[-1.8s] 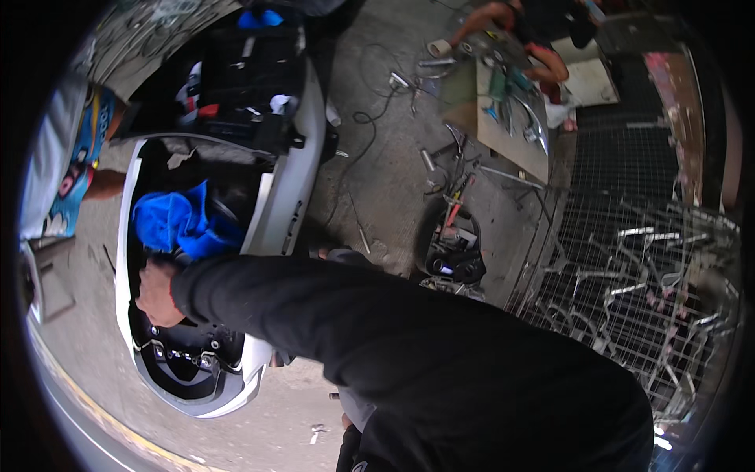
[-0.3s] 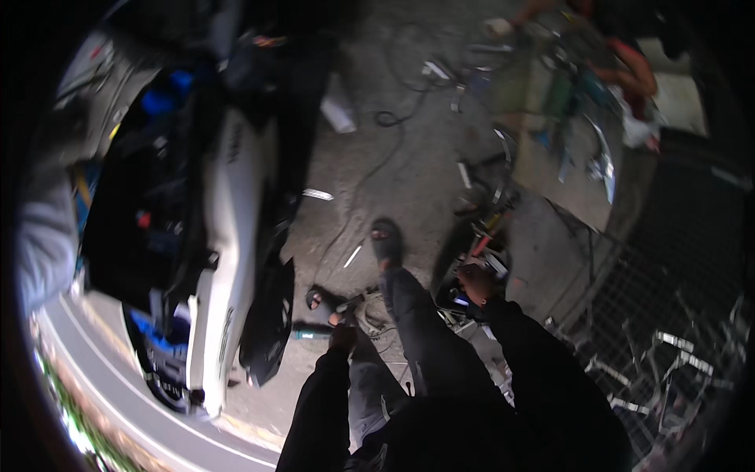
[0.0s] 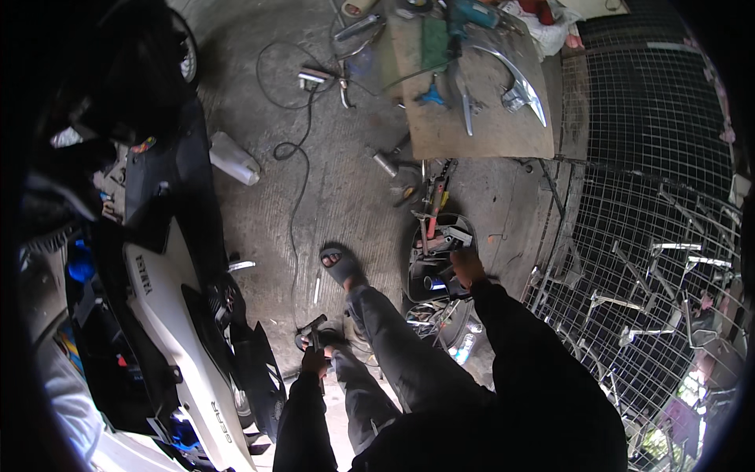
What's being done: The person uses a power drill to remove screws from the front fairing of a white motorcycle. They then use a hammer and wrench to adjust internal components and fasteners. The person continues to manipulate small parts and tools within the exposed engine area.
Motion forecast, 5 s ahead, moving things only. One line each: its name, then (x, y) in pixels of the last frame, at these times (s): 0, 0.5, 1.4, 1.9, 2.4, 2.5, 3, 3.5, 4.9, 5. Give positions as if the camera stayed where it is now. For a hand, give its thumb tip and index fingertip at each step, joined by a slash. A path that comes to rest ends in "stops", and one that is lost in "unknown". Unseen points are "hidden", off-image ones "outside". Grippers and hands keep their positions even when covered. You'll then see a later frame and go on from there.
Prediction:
metal-handled hammer: (315, 335) (307, 318) (431, 139) (403, 130) (403, 130) hidden hidden hidden hidden hidden
small silver bolt: hidden hidden (518, 107) (409, 180) (227, 445) (221, 456) (220, 440) stops
left hand: (324, 357)/(321, 357) (311, 334)/(307, 344) (416, 155)/(415, 145) (368, 272)/(359, 256) (318, 379)/(306, 372) (321, 390)/(311, 384) (325, 404)/(315, 400) stops
right hand: (446, 257)/(451, 255) (488, 107)/(494, 111) (528, 102)/(518, 101) (416, 186)/(403, 180) (233, 448)/(227, 445) (221, 456)/(216, 453) (216, 442)/(216, 435) (218, 443)/(217, 436) (218, 442)/(222, 430) (219, 444)/(223, 432)

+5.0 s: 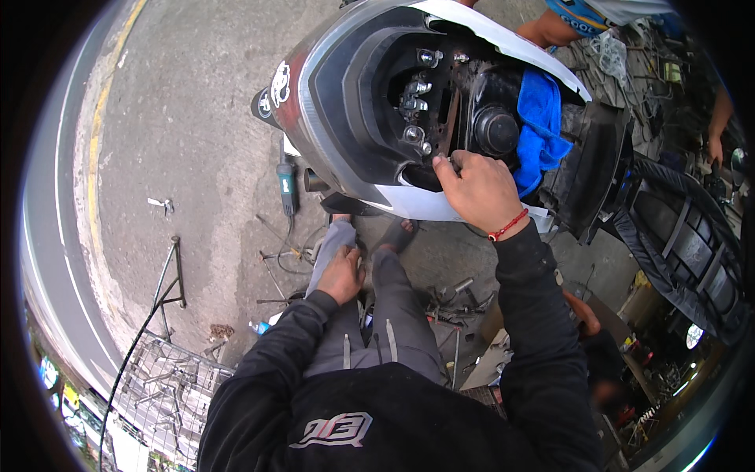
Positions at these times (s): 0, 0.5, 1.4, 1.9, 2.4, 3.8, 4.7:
left hand: (362, 269)/(358, 252) (417, 325)/(419, 310) (553, 382)/(563, 361) (451, 346)/(447, 335) (451, 341)/(444, 331) (396, 311)/(391, 299) (389, 302)/(383, 292)
right hand: (441, 154)/(454, 181) (444, 146)/(455, 164) (434, 155)/(446, 158) (426, 157)/(436, 158) (423, 154)/(432, 149) (436, 177)/(455, 174) (433, 180)/(452, 166)

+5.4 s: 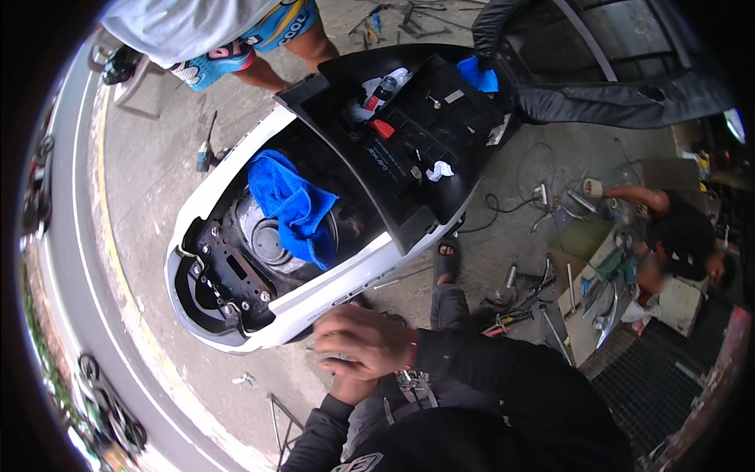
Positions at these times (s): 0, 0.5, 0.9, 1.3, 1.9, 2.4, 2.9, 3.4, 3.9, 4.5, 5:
long screwdriver with silver handle: hidden (388, 281) (388, 281) (388, 281) (388, 281) (394, 284) (517, 366) (541, 193) (508, 172) (493, 164) (495, 165)
left hand: (381, 362)/(376, 345) (386, 104)/(387, 74) (480, 134)/(480, 98) (362, 349)/(356, 341) (392, 308)/(391, 301) (394, 291)/(391, 285) (519, 350)/(522, 344) (584, 232)/(566, 223) (433, 166)/(439, 157) (435, 173)/(443, 166) (439, 171)/(449, 166)
right hand: (328, 363)/(323, 342) (551, 255)/(551, 250) (519, 300)/(521, 298) (530, 332)/(528, 331) (513, 293)/(512, 295) (518, 340)/(519, 341) (523, 328)/(518, 304) (594, 230)/(576, 210) (562, 181)/(550, 160) (543, 157)/(530, 144) (543, 159)/(529, 143)

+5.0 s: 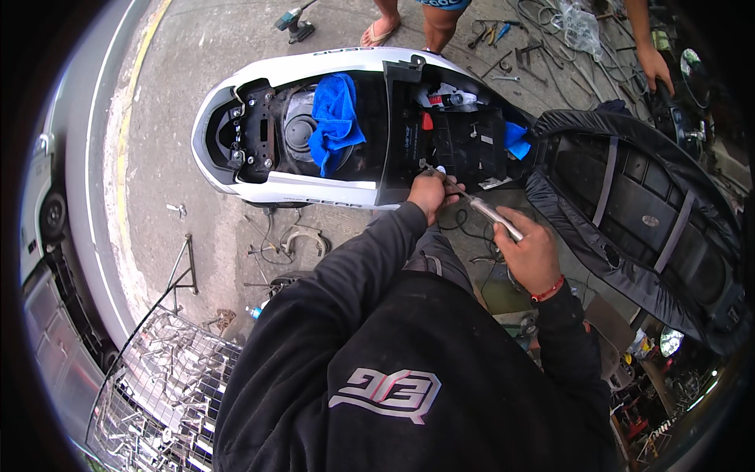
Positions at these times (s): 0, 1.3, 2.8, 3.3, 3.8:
long screwdriver with silver handle: (474, 202) (472, 192) (488, 184) (474, 155) (472, 156)
left hand: (440, 173)/(450, 176) (438, 168)/(451, 170) (473, 193)/(468, 169) (465, 179)/(457, 156) (466, 177)/(467, 151)
right hand: (498, 225)/(501, 210) (481, 198)/(479, 217) (486, 195)/(499, 187) (479, 178)/(495, 162) (477, 185)/(487, 161)

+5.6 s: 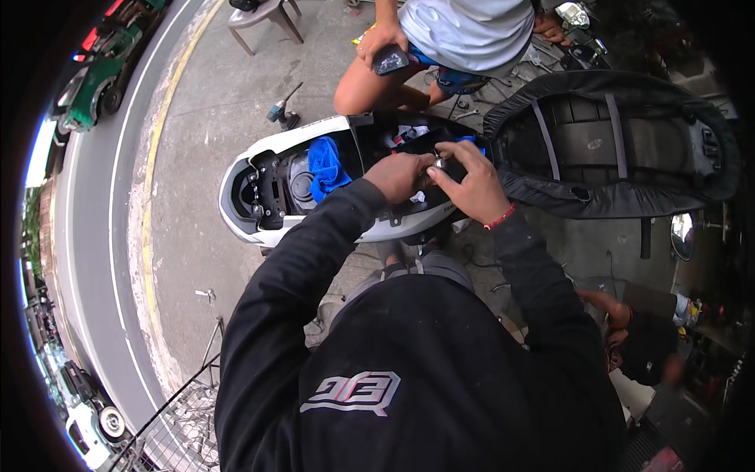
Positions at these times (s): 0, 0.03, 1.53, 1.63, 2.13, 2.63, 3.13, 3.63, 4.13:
long screwdriver with silver handle: (438, 164) (440, 162) (432, 161) (427, 164) (427, 165) (433, 162) (394, 179) (393, 169) (346, 204)
left hand: (431, 183)/(430, 169) (432, 184)/(430, 169) (429, 177)/(424, 162) (433, 177)/(429, 160) (431, 177)/(425, 161) (431, 182)/(424, 166) (418, 174)/(395, 172) (411, 160)/(400, 168) (367, 184)/(361, 189)
right hand: (436, 171)/(442, 152) (436, 168)/(446, 154) (430, 165)/(431, 152) (426, 167)/(425, 152) (432, 169)/(432, 154) (435, 164)/(432, 145) (396, 202)/(402, 197) stops

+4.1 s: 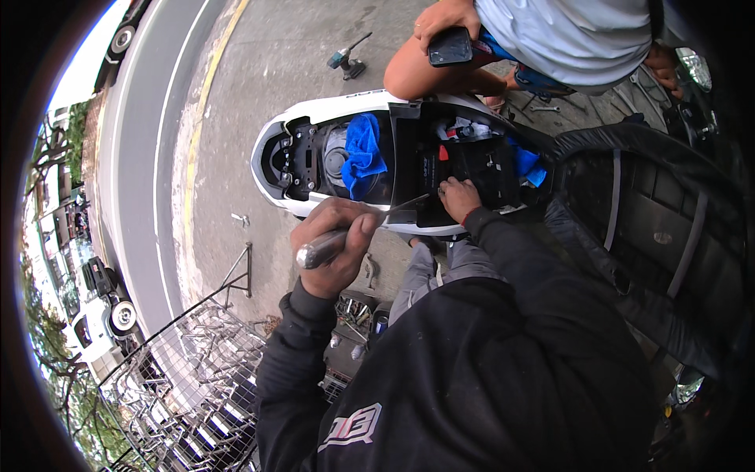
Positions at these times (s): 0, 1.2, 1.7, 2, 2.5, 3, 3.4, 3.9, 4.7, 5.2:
long screwdriver with silver handle: (344, 238) (353, 318) (350, 311) (351, 315) (356, 314) (352, 313) (356, 305) (362, 296) (357, 317) (355, 314)
left hand: (373, 219)/(366, 222) (365, 317)/(358, 326) (361, 308)/(357, 318) (362, 314)/(358, 321) (368, 311)/(363, 323) (366, 312)/(362, 322) (369, 304)/(362, 313) (376, 295)/(369, 305) (367, 314)/(364, 326) (367, 311)/(364, 322)
right hand: (440, 194)/(442, 190) (440, 199)/(449, 198) (450, 192)/(459, 189) (450, 191)/(459, 181) (445, 195)/(453, 193) (451, 194)/(456, 192) (454, 187)/(459, 188) (460, 182)/(466, 185) (464, 181)/(472, 184) (445, 196)/(452, 181)

